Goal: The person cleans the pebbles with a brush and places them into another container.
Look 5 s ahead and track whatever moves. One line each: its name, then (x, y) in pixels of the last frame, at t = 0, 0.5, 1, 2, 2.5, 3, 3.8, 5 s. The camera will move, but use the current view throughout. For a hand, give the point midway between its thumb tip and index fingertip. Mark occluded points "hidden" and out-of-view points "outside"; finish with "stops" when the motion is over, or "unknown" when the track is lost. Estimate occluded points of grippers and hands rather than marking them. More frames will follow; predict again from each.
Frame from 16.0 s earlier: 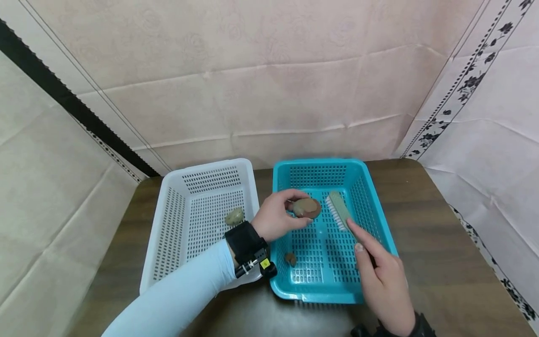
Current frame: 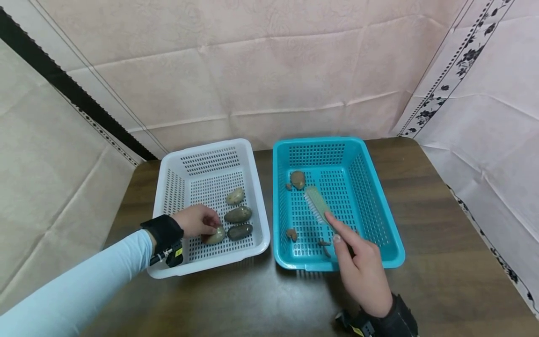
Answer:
green scrub brush with white bristles: (318, 205) (338, 202) (351, 205) (354, 208) (356, 209) (356, 210) (330, 214) (303, 201)
olive-brown oval pebble: (297, 180) (297, 180) (297, 180) hidden hidden (323, 179) (299, 201) (296, 213)
left hand: (216, 231) (234, 184) (304, 169) (306, 183) (308, 180) (328, 177) (294, 190) (292, 211)
right hand: (329, 223) (347, 221) (360, 225) (364, 229) (365, 229) (365, 230) (340, 234) (312, 217)

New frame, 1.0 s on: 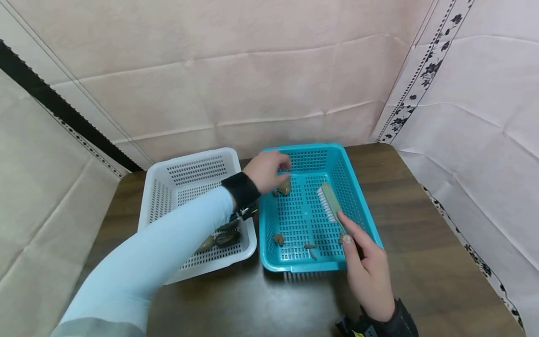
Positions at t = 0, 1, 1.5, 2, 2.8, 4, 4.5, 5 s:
green scrub brush with white bristles: (331, 204) (335, 208) (336, 209) (336, 209) (312, 213) (287, 202) (283, 210) (288, 199)
olive-brown oval pebble: (285, 186) hidden hidden (307, 182) (285, 203) (281, 214) (267, 201) (280, 210)
left hand: (288, 173) (292, 187) (294, 185) (311, 180) (279, 193) (277, 212) (264, 199) (275, 206)
right hand: (340, 222) (344, 226) (345, 227) (345, 227) (322, 232) (296, 217) (291, 227) (294, 215)

